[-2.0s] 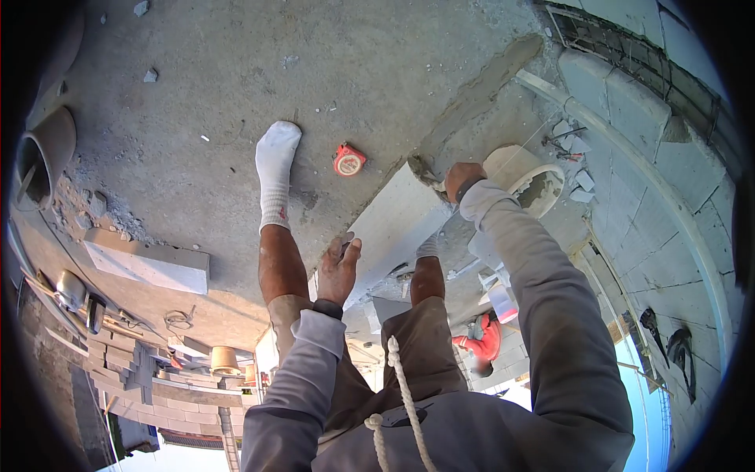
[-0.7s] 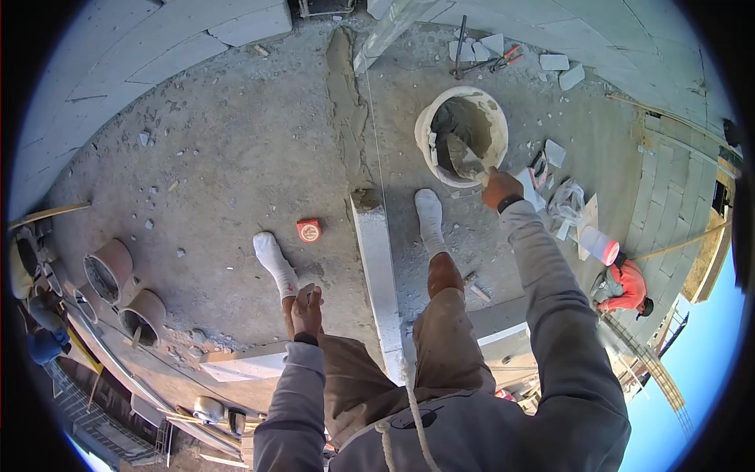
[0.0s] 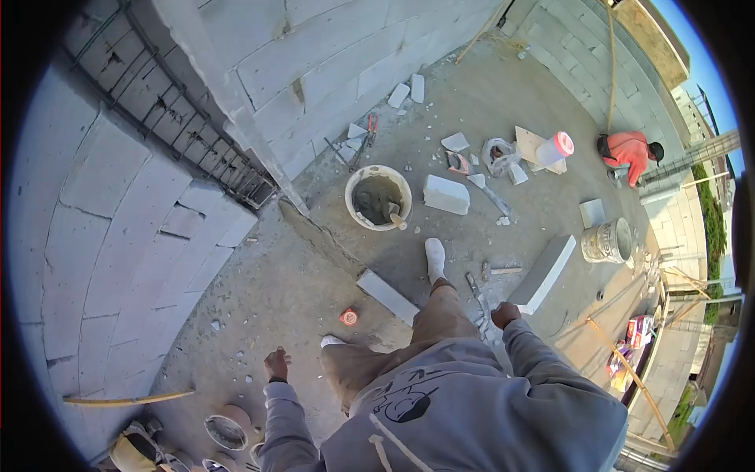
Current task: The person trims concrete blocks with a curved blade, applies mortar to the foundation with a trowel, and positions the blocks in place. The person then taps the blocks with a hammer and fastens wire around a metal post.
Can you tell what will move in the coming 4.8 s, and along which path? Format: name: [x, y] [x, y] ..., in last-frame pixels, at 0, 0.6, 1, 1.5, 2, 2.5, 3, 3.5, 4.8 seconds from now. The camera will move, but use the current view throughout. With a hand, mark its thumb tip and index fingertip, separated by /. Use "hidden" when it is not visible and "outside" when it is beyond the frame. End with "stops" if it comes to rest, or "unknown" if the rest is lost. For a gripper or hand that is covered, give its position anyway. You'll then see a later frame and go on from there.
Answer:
long pale concrete block: [543, 274] [543, 274] [543, 274] [530, 292] [550, 277] [543, 241] [456, 221] [359, 283] [306, 235]
left hand: [277, 346]/[286, 352] [483, 263]/[468, 249] [497, 256]/[484, 251] [461, 287]/[449, 288] [471, 260]/[458, 260] [482, 234]/[462, 220] [356, 287]/[346, 284] [399, 395]/[402, 376] [358, 285]/[357, 282]
right hand: [495, 311]/[499, 309] [531, 299]/[528, 302] [550, 291]/[553, 296] [542, 278]/[557, 285] [557, 274]/[565, 278] [568, 260]/[567, 233] [500, 208]/[466, 187] [362, 274]/[342, 308] [283, 220]/[281, 239]

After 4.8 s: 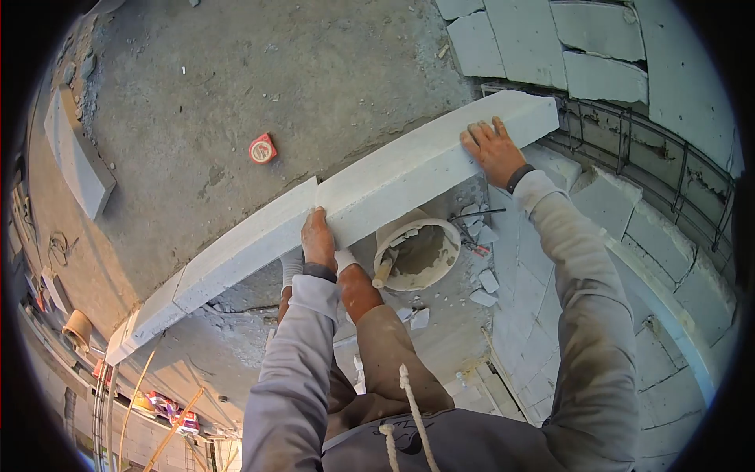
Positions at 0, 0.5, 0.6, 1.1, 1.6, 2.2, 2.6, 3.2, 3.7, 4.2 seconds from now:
long pale concrete block: [436, 163] [420, 156] [419, 152] [412, 154] [420, 148] [425, 147] [423, 148] stops
left hand: [321, 215]/[324, 211] [324, 193]/[319, 195] [324, 191]/[317, 194] [327, 190]/[321, 192] [362, 211]/[350, 171] stops
right hand: [488, 156]/[465, 134] [472, 148]/[450, 128] [471, 147]/[447, 128] [465, 148]/[442, 130] [459, 146]/[442, 130] [453, 143]/[438, 128] [457, 147]/[440, 130] [469, 123]/[496, 134] [461, 119]/[508, 137] [459, 118]/[504, 135]

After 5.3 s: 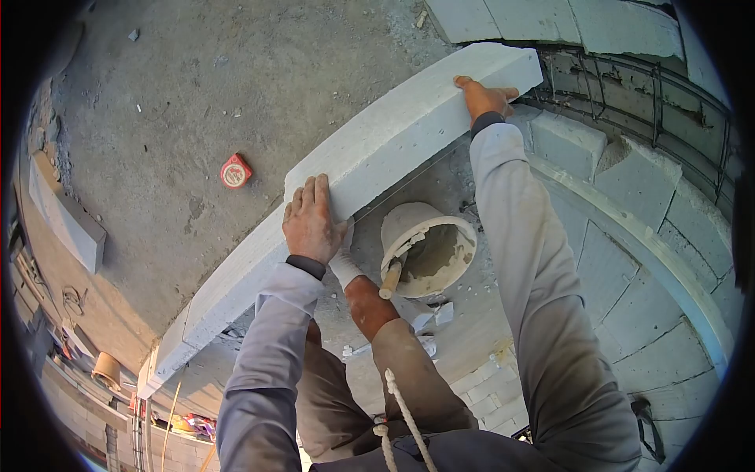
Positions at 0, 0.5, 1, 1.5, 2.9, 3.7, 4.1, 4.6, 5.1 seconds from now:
long pale concrete block: [408, 125] [393, 123] [345, 206] [552, 454] [371, 387] [351, 383] [340, 369] stops
curved blade: hidden hidden hidden hidden hidden [267, 343] [258, 333] [317, 393] [339, 378]
left hand: [338, 225]/[321, 177] [320, 212]/[305, 159] [257, 348]/[220, 310] [334, 465]/[258, 388] [384, 408]/[410, 396] [343, 383]/[364, 383] [332, 369]/[349, 370] stops
right hand: [459, 83]/[518, 100] [459, 74]/[511, 90] [404, 171]/[484, 175] outside [350, 377]/[349, 369] [253, 354]/[248, 351] [269, 325]/[265, 317] [295, 404]/[293, 403] [318, 385]/[315, 384]

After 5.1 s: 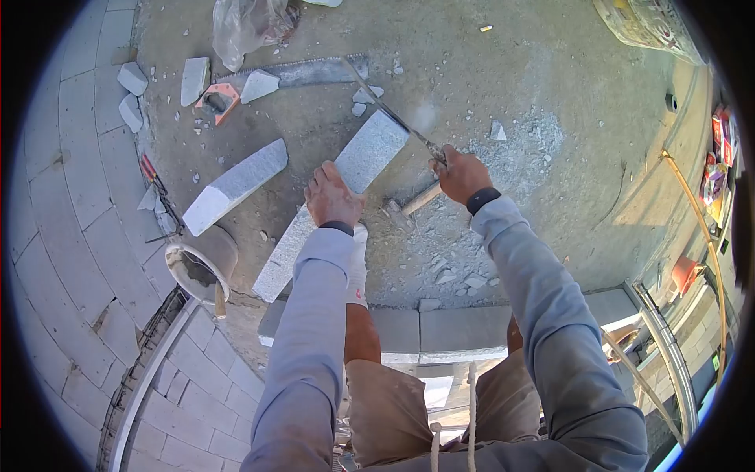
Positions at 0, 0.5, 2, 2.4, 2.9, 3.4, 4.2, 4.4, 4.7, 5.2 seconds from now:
long pale concrete block: [333, 195] [330, 196] [332, 194] [331, 195] [331, 192] [334, 192] [334, 190] [335, 190] [336, 191] [321, 208]
curved blade: [393, 116] [375, 106] [369, 90] [381, 101] [396, 106] [379, 101] [389, 80] [383, 103] [385, 106] [447, 109]
right hand: [434, 165]/[444, 161] [419, 160]/[435, 155] [429, 148]/[439, 143] [424, 148]/[433, 143] [430, 154]/[440, 149] [419, 145]/[424, 139] [412, 131]/[417, 126] [425, 147]/[430, 143] [422, 148]/[426, 141] [469, 150]/[479, 145]

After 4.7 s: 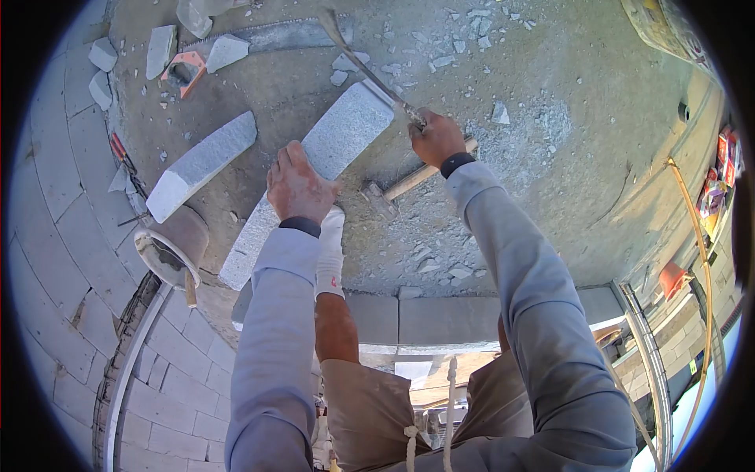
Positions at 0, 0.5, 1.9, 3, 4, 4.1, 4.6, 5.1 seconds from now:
long pale concrete block: [306, 176] [288, 196] [266, 219] [192, 394] [286, 439] [288, 438] [283, 408] [255, 398]
curved blade: [370, 76] [442, 82] hidden hidden hidden hidden hidden hidden
left hand: [333, 180]/[299, 151] [333, 177]/[301, 148] [259, 315]/[244, 305] [237, 393]/[259, 365] [317, 464]/[316, 444] [321, 461]/[321, 442] [335, 426]/[330, 409] [288, 428]/[282, 411]
right hand: [412, 127]/[416, 118] [466, 131]/[477, 126] [297, 227]/[254, 202] [166, 437]/[137, 387] [287, 442]/[284, 419] [289, 443]/[286, 426] [279, 447]/[290, 454] [272, 422]/[278, 422]

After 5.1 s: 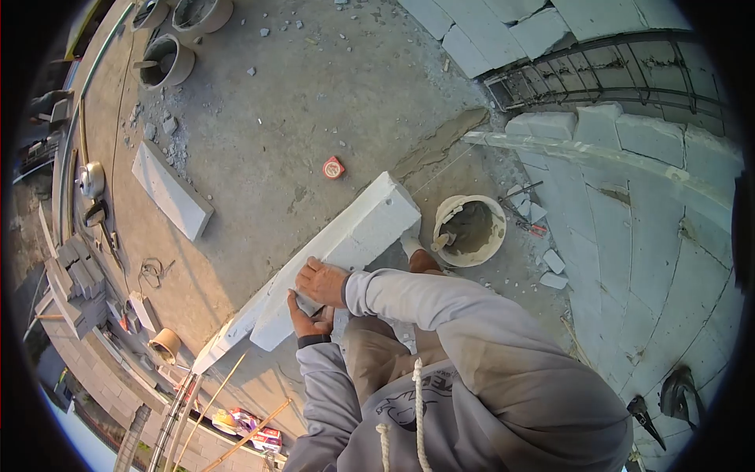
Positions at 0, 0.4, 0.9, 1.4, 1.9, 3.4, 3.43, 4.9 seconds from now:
long pale concrete block: [336, 257] [379, 187] [436, 131] [449, 140] [440, 146] [434, 151] [435, 151] [442, 158]
left hand: [289, 293]/[311, 291] [323, 265]/[276, 239] [382, 195]/[359, 166] [411, 202]/[389, 176] [413, 197]/[393, 176] [395, 188]/[388, 179] stops
right hand: [314, 294]/[298, 281] [386, 205]/[352, 191] [476, 121]/[442, 105] [487, 130]/[459, 118] [479, 135]/[456, 124] [455, 141]/[460, 120] [455, 141]/[466, 123] [453, 134]/[480, 148]

